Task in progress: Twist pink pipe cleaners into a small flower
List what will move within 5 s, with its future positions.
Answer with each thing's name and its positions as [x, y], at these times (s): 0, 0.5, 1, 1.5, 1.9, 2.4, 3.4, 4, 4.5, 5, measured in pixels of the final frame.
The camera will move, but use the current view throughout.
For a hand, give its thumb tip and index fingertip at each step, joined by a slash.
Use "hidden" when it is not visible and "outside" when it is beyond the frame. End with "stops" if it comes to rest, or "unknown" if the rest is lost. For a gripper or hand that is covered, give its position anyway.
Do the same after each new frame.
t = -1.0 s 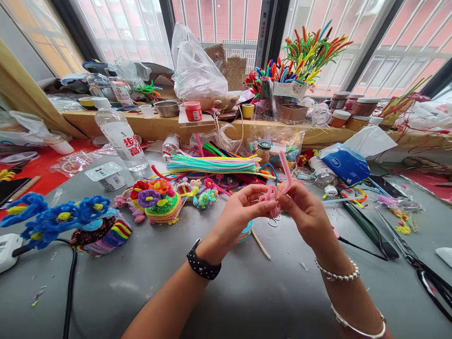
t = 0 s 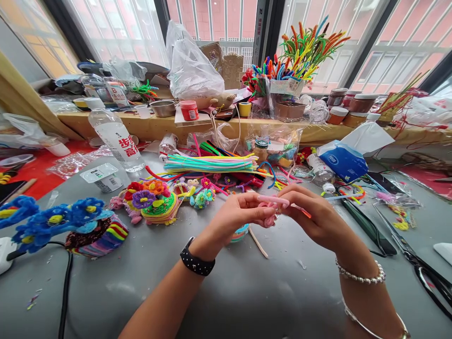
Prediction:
pink pipe cleaner: [274, 204] [273, 201] [275, 216] [273, 212] [277, 215] [284, 214] [279, 209] [275, 202] [275, 193] [270, 200]
left hand: [278, 210]/[282, 206] [277, 206]/[273, 209] [280, 218]/[282, 225] [279, 216]/[277, 226] [280, 219]/[278, 226] [283, 218]/[278, 227] [278, 213]/[278, 218] [275, 206]/[277, 206] [271, 199]/[269, 200] [269, 197]/[265, 200]
right hand: [283, 207]/[278, 215] [283, 207]/[279, 215] [275, 206]/[277, 217] [268, 203]/[269, 204] [269, 208]/[274, 218] [276, 201]/[275, 212] [277, 206]/[273, 205] [277, 199]/[277, 201] [273, 193]/[269, 195] [272, 191]/[270, 198]

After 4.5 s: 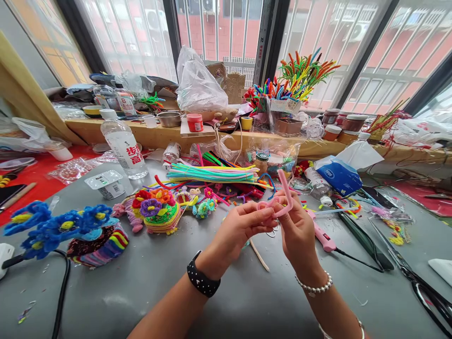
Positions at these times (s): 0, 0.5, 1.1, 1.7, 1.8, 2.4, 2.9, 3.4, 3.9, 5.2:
pink pipe cleaner: [278, 206] [274, 213] [271, 212] [269, 212] [268, 212] [264, 211] [260, 213] [255, 212] [262, 199] [259, 199]
left hand: [274, 211]/[272, 212] [273, 209]/[268, 212] [270, 209]/[266, 212] [266, 208]/[254, 213] [266, 207]/[252, 213] [264, 206]/[255, 211] [263, 204]/[259, 204] [264, 209]/[260, 210] [268, 211]/[267, 200] [259, 205]/[270, 200]
right hand: [276, 206]/[272, 207] [275, 203]/[273, 211] [274, 204]/[270, 205] [266, 213]/[266, 208] [267, 215]/[264, 205] [265, 216]/[260, 213] [261, 215]/[264, 219] [265, 211]/[263, 216] [274, 201]/[277, 210] [270, 205]/[267, 207]

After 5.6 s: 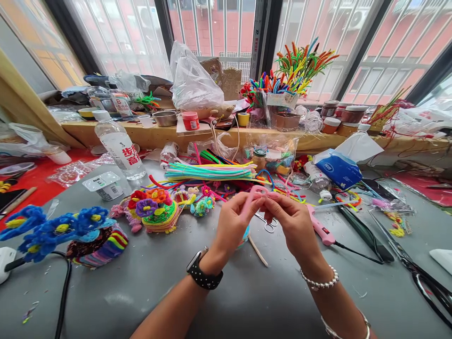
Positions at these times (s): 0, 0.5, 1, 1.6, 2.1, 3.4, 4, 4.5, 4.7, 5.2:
pink pipe cleaner: [257, 194] [263, 199] [268, 205] [264, 199] [259, 203] [261, 194] [271, 206] [272, 216] stops
left hand: [263, 199]/[265, 198] [273, 209]/[271, 206] [269, 209]/[266, 212] [266, 205]/[263, 207] [268, 211]/[263, 212] [266, 204]/[262, 202] [269, 211]/[267, 219] [271, 217]/[266, 228] [272, 219]/[266, 229] [275, 224]/[267, 231]
right hand: [267, 198]/[260, 202] [272, 200]/[271, 207] [271, 205]/[274, 217] [268, 201]/[268, 208] [264, 204]/[267, 213] [265, 200]/[267, 207] [278, 195]/[270, 205] [270, 200]/[266, 219] [267, 200]/[265, 220] [270, 204]/[271, 221]

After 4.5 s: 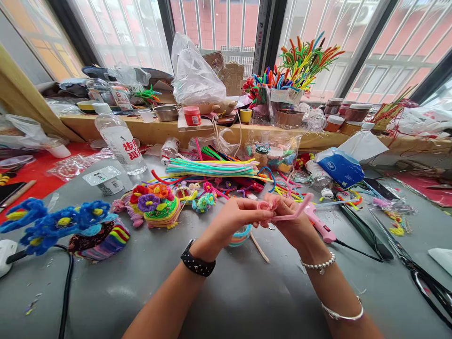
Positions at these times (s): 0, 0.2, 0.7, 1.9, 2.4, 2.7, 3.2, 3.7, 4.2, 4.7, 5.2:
pink pipe cleaner: [275, 213] [275, 214] [276, 216] [267, 196] [270, 207] [271, 208] [271, 207] [262, 197] stops
left hand: [274, 215]/[269, 225] [276, 217]/[269, 226] [278, 221]/[271, 228] [271, 201]/[267, 202] [279, 219]/[272, 222] [280, 223]/[273, 228] [279, 216]/[277, 223] [263, 194]/[265, 197] [262, 195]/[265, 195] [261, 194]/[260, 199] [265, 196]/[267, 196]
right hand: [275, 197]/[270, 216] [271, 197]/[268, 217] [274, 201]/[274, 218] [271, 197]/[271, 201] [272, 199]/[274, 205] [272, 200]/[272, 205] [273, 195]/[273, 200] [269, 197]/[268, 200] [266, 200]/[264, 205] [268, 195]/[265, 198] [266, 197]/[265, 205]

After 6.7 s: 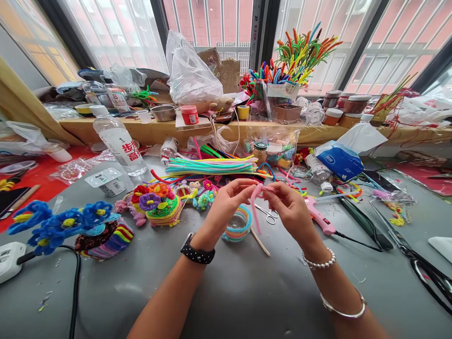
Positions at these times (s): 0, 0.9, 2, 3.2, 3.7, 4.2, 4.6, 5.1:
pink pipe cleaner: [257, 194] [256, 198] [260, 192] [248, 195] [245, 194] [264, 178] [266, 184] [267, 179]
left hand: [257, 188]/[258, 187] [257, 191]/[250, 193] [258, 191]/[252, 194] [231, 174]/[228, 180] [219, 167]/[214, 169] [263, 192]/[261, 196] [271, 202]/[263, 208] [259, 194]/[261, 196]
right hand: [264, 192]/[262, 195] [261, 197]/[258, 200] [257, 198]/[251, 194] [254, 206]/[258, 213] [254, 207]/[256, 213] [263, 194]/[263, 199] [267, 191]/[267, 194] [275, 185]/[272, 184]

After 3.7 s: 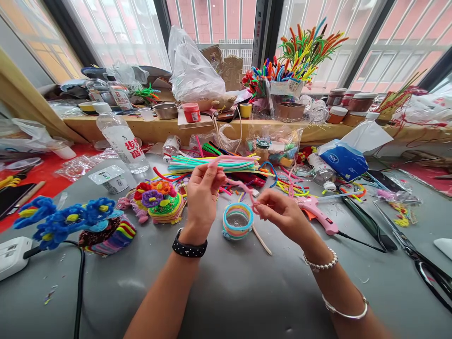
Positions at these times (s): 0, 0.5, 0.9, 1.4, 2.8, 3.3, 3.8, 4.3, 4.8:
pink pipe cleaner: [247, 192] [266, 177] [269, 182] [270, 177] [261, 197] [267, 212] [265, 192] [273, 188] [279, 190]
left hand: [221, 165]/[216, 167] [266, 191]/[264, 195] [273, 201]/[266, 207] [262, 193]/[263, 195] [257, 201]/[258, 207] [271, 208]/[266, 212] [275, 206]/[265, 212] [275, 207]/[271, 211] [276, 200]/[275, 207]
right hand: [256, 206]/[258, 212] [265, 193]/[266, 198] [270, 190]/[269, 193] [278, 184]/[275, 183] [268, 199]/[265, 203] [274, 197]/[276, 190] [270, 189]/[265, 194] [273, 186]/[270, 190] [281, 181]/[272, 174]

